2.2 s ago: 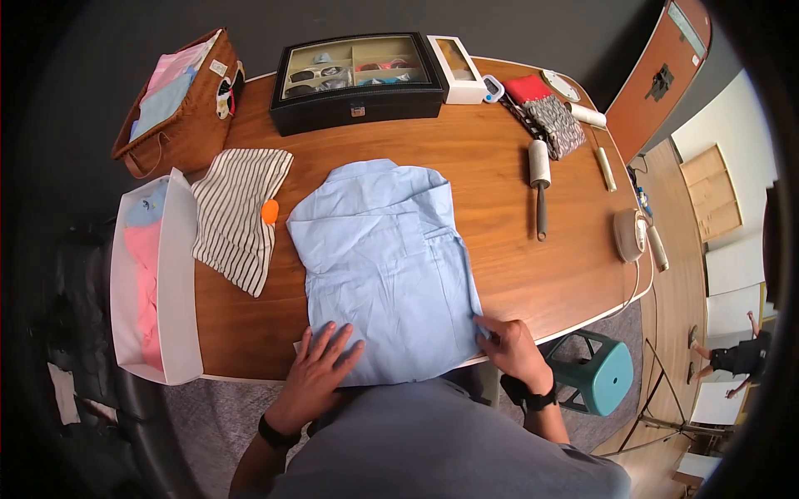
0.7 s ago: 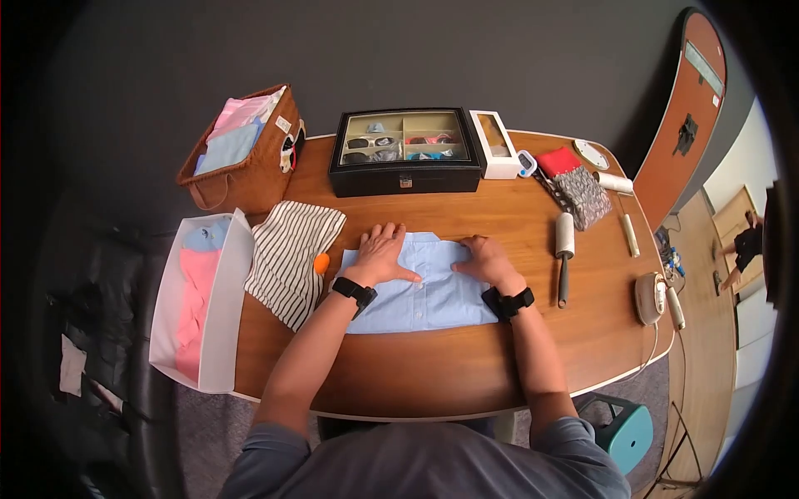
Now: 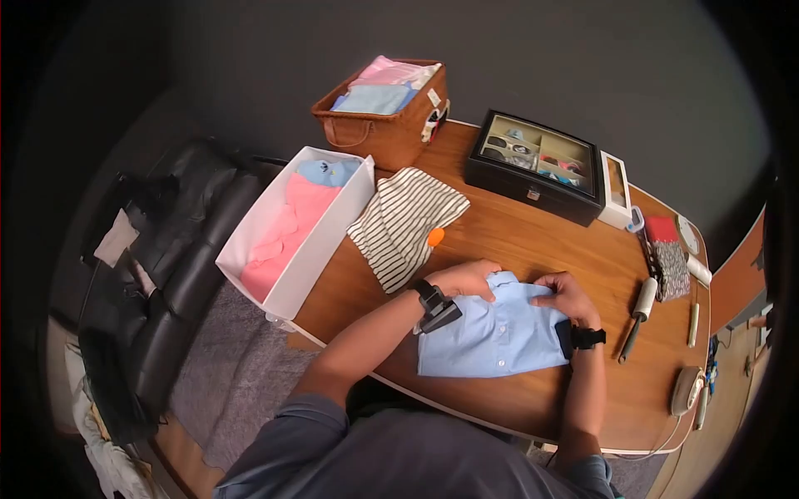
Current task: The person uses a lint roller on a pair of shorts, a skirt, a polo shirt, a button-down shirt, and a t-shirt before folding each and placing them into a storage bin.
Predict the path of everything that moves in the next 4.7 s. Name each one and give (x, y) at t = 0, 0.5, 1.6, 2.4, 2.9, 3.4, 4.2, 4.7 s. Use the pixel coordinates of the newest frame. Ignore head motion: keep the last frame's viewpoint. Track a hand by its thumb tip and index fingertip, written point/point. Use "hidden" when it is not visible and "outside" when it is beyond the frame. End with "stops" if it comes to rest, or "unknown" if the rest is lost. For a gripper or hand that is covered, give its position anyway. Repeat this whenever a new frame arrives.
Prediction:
light blue button-down shirt: (497, 331) (484, 339) (271, 215) (270, 223) (271, 217) (280, 232) stops
striped t-shirt: (407, 225) (407, 225) (407, 225) (407, 225) (407, 225) (411, 221) (497, 303) (504, 283)
left hand: (494, 301)/(501, 289) (480, 318)/(493, 310) (251, 202)/(257, 190) (318, 222)/(311, 211) (324, 220)/(311, 212) (418, 262)/(401, 225) (466, 282)/(461, 267) (481, 242)/(482, 234)
right hand: (532, 304)/(532, 294) (528, 307)/(528, 299) (533, 296)/(531, 291) (532, 296)/(530, 291) (532, 296)/(530, 290) (532, 294)/(531, 292) (537, 293)/(545, 257) (549, 277)/(553, 265)

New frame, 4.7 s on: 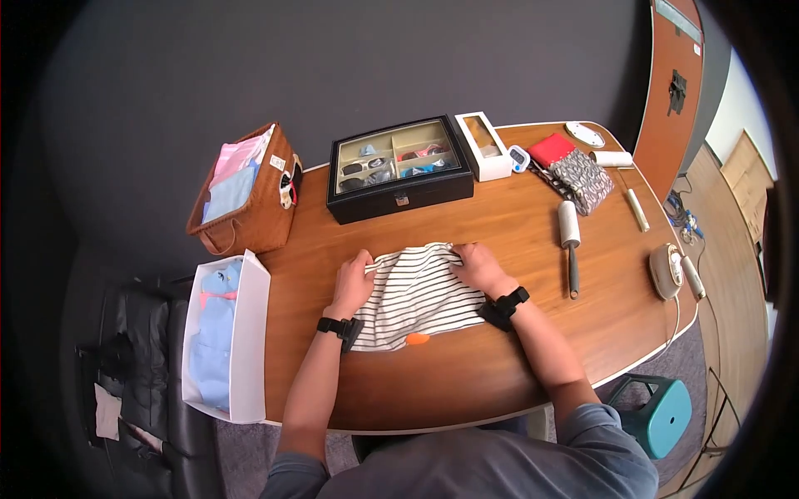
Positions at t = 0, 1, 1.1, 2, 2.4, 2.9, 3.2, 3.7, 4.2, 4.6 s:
striped t-shirt: (415, 296) (438, 334) (441, 333) (443, 323) (429, 332) (436, 321) (432, 314) stops
lint roller with gray handle: (571, 240) (571, 240) (571, 240) (571, 240) (571, 240) (571, 240) (571, 240) (571, 240) (574, 234) (386, 273)
left hand: (372, 273)/(369, 266) (385, 338)/(390, 320) (401, 320)/(410, 302) (381, 286)/(386, 279) (370, 277)/(369, 260) (337, 270)/(341, 249) (383, 287)/(382, 256) (379, 317)/(362, 266) (364, 295)/(362, 268) (369, 300)/(357, 264)
right hand: (453, 266)/(452, 254) (486, 322)/(485, 302) (469, 306)/(465, 285) (446, 288)/(467, 251) unknown

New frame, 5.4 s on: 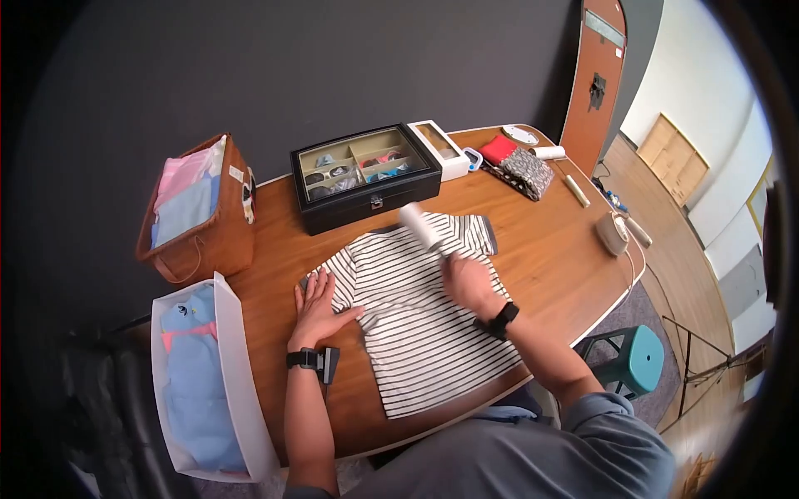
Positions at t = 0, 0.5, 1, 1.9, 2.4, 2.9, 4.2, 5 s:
lint roller with gray handle: (428, 237) (523, 236) (477, 248) (406, 251) (348, 280) (435, 239) (498, 334) (531, 287)
left hand: (362, 311)/(328, 273) (364, 316)/(326, 273) (364, 318)/(325, 272) (348, 308)/(308, 267) (346, 307)/(296, 264) (357, 309)/(304, 265) (345, 306)/(347, 282) (386, 343)/(375, 287)
right hand: (441, 265)/(455, 267) (523, 254)/(529, 262) (490, 272)/(498, 279) (423, 281)/(427, 283) (369, 310)/(371, 304) (445, 263)/(456, 272) (507, 360)/(522, 367) (532, 312)/(541, 324)

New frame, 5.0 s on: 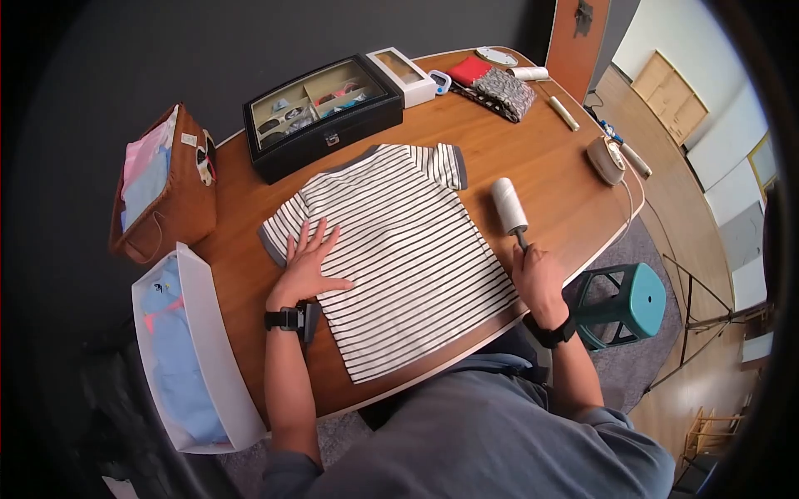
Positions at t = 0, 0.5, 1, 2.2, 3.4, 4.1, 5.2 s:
lint roller with gray handle: (513, 218) (463, 276) (424, 333) (440, 268) (402, 292) (349, 206) (297, 201)
right hand: (515, 247)/(527, 261) (475, 308)/(493, 315) (456, 357)/(476, 353) (469, 293)/(491, 290) (431, 298)/(451, 281) (376, 230)/(399, 232) (319, 209)/(342, 201)

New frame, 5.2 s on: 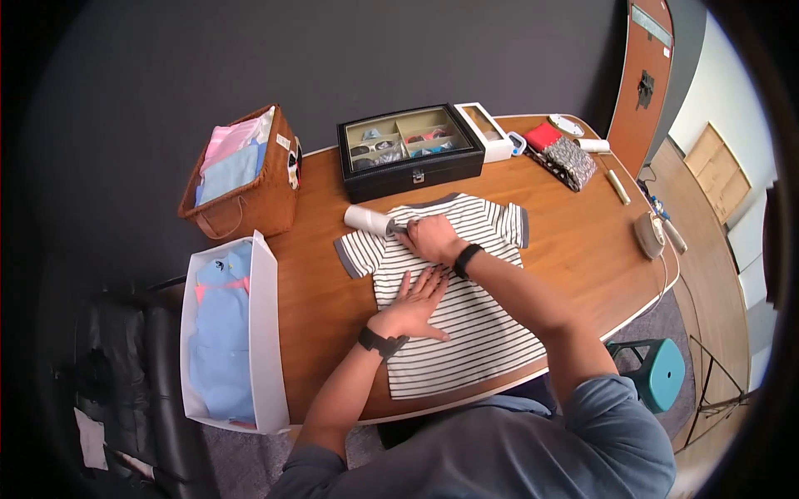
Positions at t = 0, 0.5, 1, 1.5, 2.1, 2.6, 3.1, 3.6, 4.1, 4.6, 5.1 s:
striped t-shirt: (449, 289) (449, 289) (449, 289) (449, 289) (449, 289) (449, 289) (449, 289) (449, 289) (459, 284) (465, 292) (466, 324)
lint roller with gray handle: (380, 225) (437, 227) (462, 261) (472, 277) (459, 324) (467, 348) (522, 336) (589, 314) (602, 265) stops
left hand: (447, 340)/(443, 277) (440, 316)/(420, 259) (440, 319)/(417, 260) (439, 321)/(417, 260) (432, 327)/(416, 259) (436, 317)/(417, 257) (435, 315)/(417, 258) (433, 307)/(417, 258) (439, 394)/(430, 365) (421, 380)/(427, 370) (408, 411)/(418, 401)
right hand: (399, 236)/(419, 235) (454, 245)/(472, 252) (480, 275)/(498, 283) (493, 298)/(511, 302) (481, 346)/(502, 344) (486, 373)/(506, 369) (533, 365)/(549, 367) (589, 341)/(598, 353) (586, 290)/(595, 290) (542, 349)/(542, 344) (553, 396)/(544, 388)

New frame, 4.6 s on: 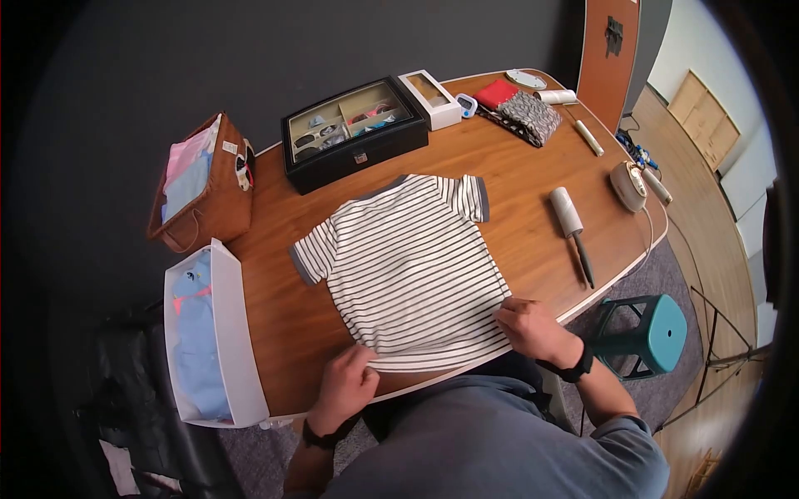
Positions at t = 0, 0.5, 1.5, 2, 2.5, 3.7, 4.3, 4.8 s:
striped t-shirt: (412, 271) (415, 305) (399, 251) (408, 253) (415, 254) stops
lint roller with gray handle: (571, 226) (571, 226) (571, 226) (571, 226) (571, 226) (552, 230) (518, 243) (538, 228)
left hand: (370, 367)/(374, 357) (353, 400)/(363, 390) (375, 317)/(365, 300) (342, 335)/(344, 315) (331, 339)/(325, 315) (413, 352)/(398, 312) (409, 352)/(412, 322) (414, 345)/(408, 319)
right hand: (503, 326)/(502, 321) (521, 375)/(511, 367) (481, 252)/(483, 247) (509, 268)/(511, 248) (506, 296)/(505, 278) (552, 265)/(558, 262) (527, 276)/(533, 272) (541, 252)/(550, 252)

